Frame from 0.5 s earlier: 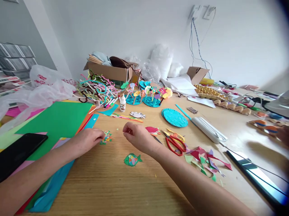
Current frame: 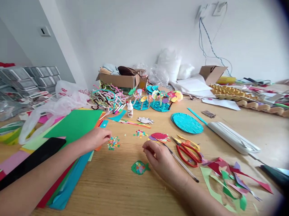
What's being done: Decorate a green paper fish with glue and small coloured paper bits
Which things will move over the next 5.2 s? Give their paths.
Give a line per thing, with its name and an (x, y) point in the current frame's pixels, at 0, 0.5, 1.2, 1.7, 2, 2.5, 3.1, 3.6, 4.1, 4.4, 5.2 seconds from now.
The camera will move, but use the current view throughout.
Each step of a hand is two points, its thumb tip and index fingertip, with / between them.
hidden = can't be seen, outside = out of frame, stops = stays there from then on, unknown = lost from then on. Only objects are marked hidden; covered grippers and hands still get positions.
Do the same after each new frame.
small yellow paper bit: hidden hidden hidden (128, 143) (135, 145) (137, 145) (138, 146) (140, 146) (141, 147) (141, 148) (143, 160)
left hand: (108, 138)/(108, 142) (114, 145)/(115, 148) (114, 140)/(114, 143) (128, 144)/(127, 145) (135, 146)/(134, 146) (139, 146)/(138, 147) (139, 147)/(137, 149) (137, 149)/(136, 152) (138, 150)/(137, 154) (138, 151)/(136, 155) (128, 170)/(135, 176)
right hand: (147, 150)/(143, 151) (150, 149)/(145, 151) (149, 150)/(144, 151) (138, 148)/(135, 150) (136, 149)/(135, 150) (141, 148)/(139, 150) (142, 148)/(140, 149) (143, 149)/(141, 151) (145, 150)/(142, 153) (144, 150)/(142, 153) (148, 160)/(145, 162)

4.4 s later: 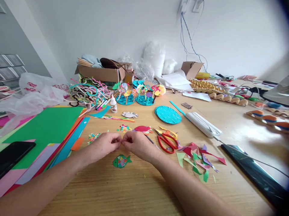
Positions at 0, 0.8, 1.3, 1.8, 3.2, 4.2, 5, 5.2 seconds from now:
small yellow paper bit: (122, 142) (125, 153) (125, 158) stops
left hand: (119, 145)/(118, 149) (107, 165)/(115, 170) (109, 171)/(116, 171) (107, 170)/(115, 172) stops
right hand: (126, 144)/(123, 147) (129, 153)/(127, 155) (128, 156)/(125, 158) (128, 156)/(126, 159) (132, 157)/(126, 158) (129, 157)/(125, 158) stops

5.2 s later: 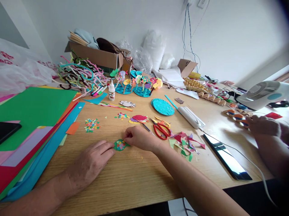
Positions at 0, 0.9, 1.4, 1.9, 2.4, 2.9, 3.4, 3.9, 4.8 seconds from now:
red-handled scissors: (161, 129) (161, 129) (161, 128) (160, 127) (171, 139) (153, 164) (150, 164) (148, 162) (157, 154)
small yellow paper bit: (123, 142) (121, 139) (123, 142) (126, 144) (124, 143) (132, 143) (135, 143) (135, 142) (124, 147)
left hand: (108, 152)/(116, 153) (122, 141)/(120, 143) (125, 143)/(121, 146) (130, 147)/(123, 150) (128, 144)/(123, 147) (135, 144)/(131, 148) (141, 145)/(136, 147) (139, 144)/(137, 145) (125, 150)/(120, 153)
right hand: (127, 141)/(125, 143) (125, 139)/(125, 141) (148, 131)/(145, 131) (163, 132)/(162, 131) (164, 144)/(160, 139) (147, 162)/(153, 166) (144, 161)/(151, 166) (144, 160)/(150, 165) (159, 152)/(161, 156)

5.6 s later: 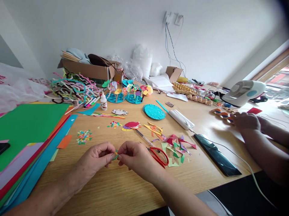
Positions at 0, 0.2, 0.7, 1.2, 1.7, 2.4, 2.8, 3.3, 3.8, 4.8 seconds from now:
left hand: (120, 155)/(115, 160) (119, 155)/(114, 159) (120, 155)/(115, 159) (104, 161)/(112, 163) (103, 161)/(113, 162) (103, 160)/(111, 160) (104, 159)/(111, 160) (102, 159)/(109, 162) stops
right hand: (118, 158)/(119, 158) (117, 157)/(117, 156) (118, 155)/(118, 155) (121, 152)/(120, 154) (119, 151)/(118, 153) (118, 152)/(117, 152) (118, 153)/(117, 152) (122, 151)/(116, 154) stops

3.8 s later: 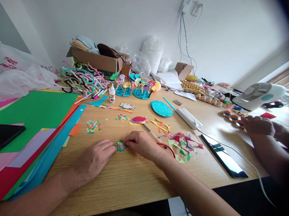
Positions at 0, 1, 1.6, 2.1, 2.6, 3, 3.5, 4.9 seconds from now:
left hand: (111, 149)/(118, 153) (111, 149)/(118, 153) (110, 149)/(118, 153) (110, 149)/(118, 153) (109, 144)/(113, 144) (93, 119)/(94, 119) (92, 127)/(92, 130) (94, 125)/(93, 129)
right hand: (128, 143)/(122, 145) (128, 143)/(122, 145) (129, 143)/(123, 145) (129, 143)/(122, 145) (147, 151)/(143, 153) (137, 180)/(132, 185) (137, 176)/(133, 182) (138, 176)/(134, 182)

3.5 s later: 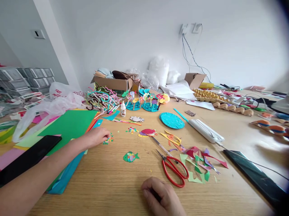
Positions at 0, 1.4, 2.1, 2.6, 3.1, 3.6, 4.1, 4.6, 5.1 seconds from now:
red-handled scissors: (172, 167) (172, 167) (172, 167) (172, 167) (172, 167) (168, 167) (169, 175) (165, 193) (164, 193)
small yellow paper bit: hidden hidden (138, 160) (138, 164) (140, 164) (130, 154) (135, 160) (144, 165) (144, 166)
left hand: (106, 138)/(106, 141) (108, 136)/(107, 140) (137, 162)/(135, 165) (136, 165)/(135, 166) (140, 165)/(137, 168) (130, 155)/(126, 158) (136, 161)/(132, 164) (144, 167)/(141, 168) (143, 167)/(140, 169)
right hand: (146, 190)/(142, 195) (146, 190)/(142, 195) (141, 168)/(140, 166) (141, 167)/(140, 169) (140, 166)/(141, 169) (183, 176)/(173, 170) (170, 178)/(168, 178) (161, 190)/(168, 197) (160, 190)/(167, 198)

